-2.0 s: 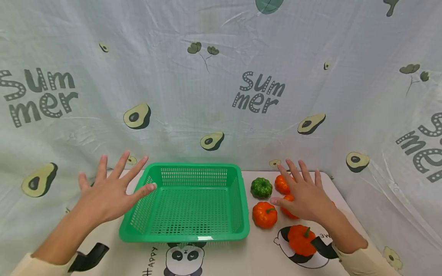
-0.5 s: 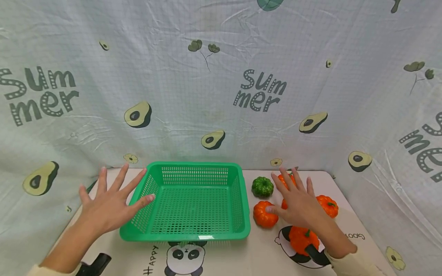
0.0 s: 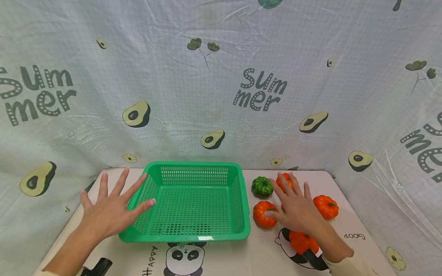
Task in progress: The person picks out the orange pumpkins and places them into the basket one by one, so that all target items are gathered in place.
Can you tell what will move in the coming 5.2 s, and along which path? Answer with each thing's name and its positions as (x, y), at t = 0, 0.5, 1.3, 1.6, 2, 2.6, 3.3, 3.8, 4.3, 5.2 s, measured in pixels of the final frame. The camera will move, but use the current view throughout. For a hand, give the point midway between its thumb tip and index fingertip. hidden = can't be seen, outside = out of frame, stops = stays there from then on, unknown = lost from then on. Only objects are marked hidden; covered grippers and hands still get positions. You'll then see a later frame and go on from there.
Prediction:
small orange pumpkin: (264, 215) (264, 215) (264, 215) (264, 215) (264, 215) (264, 212) (263, 211) (263, 206) (262, 202) (258, 191)
right hand: (265, 195) (263, 200) (258, 206) (256, 207) (256, 209) (262, 211) (261, 210) (260, 205) (261, 201) (255, 190)

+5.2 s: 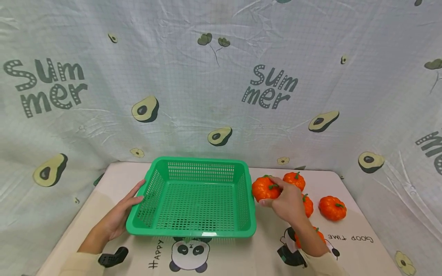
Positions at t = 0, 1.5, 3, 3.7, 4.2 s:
small orange pumpkin: (265, 189) (243, 180) (217, 178) (207, 178) (198, 178)
right hand: (262, 188) (240, 179) (212, 178) (202, 178) (193, 178)

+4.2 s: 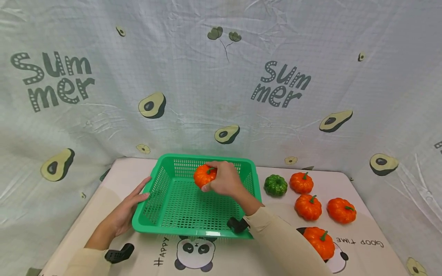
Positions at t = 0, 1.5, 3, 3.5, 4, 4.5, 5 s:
small orange pumpkin: (205, 176) (190, 177) (184, 179) (183, 180) (183, 181) stops
right hand: (200, 176) (185, 178) (181, 178) (180, 179) stops

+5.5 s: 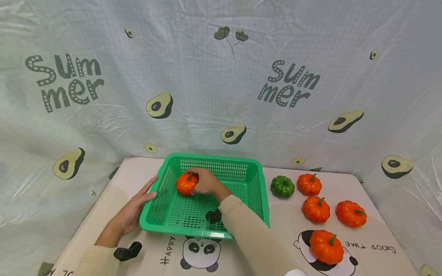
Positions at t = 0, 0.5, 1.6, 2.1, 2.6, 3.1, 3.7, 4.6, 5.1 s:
right hand: (186, 182) (197, 176) (234, 183) (260, 197) (292, 211) (322, 221) (333, 233) (326, 240) (324, 241)

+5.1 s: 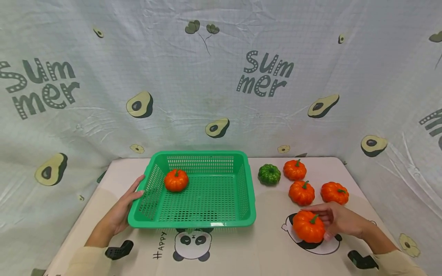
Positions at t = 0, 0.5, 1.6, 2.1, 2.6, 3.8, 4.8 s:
orange pumpkin with green stem: (309, 226) (301, 225) (278, 217) (264, 212) (258, 206) (238, 196) (221, 189)
right hand: (308, 223) (301, 221) (279, 214) (266, 208) (259, 203) (240, 194) (223, 188)

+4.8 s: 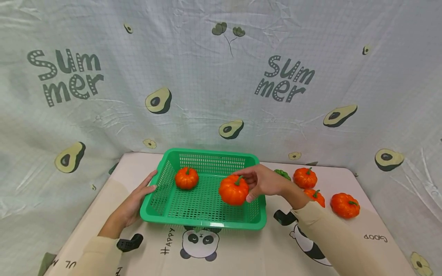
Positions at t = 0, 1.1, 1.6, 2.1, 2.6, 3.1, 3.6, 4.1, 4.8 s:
orange pumpkin with green stem: (234, 190) (220, 179) (216, 175) (214, 173) (213, 174) stops
right hand: (235, 190) (221, 178) (217, 173) (215, 172) stops

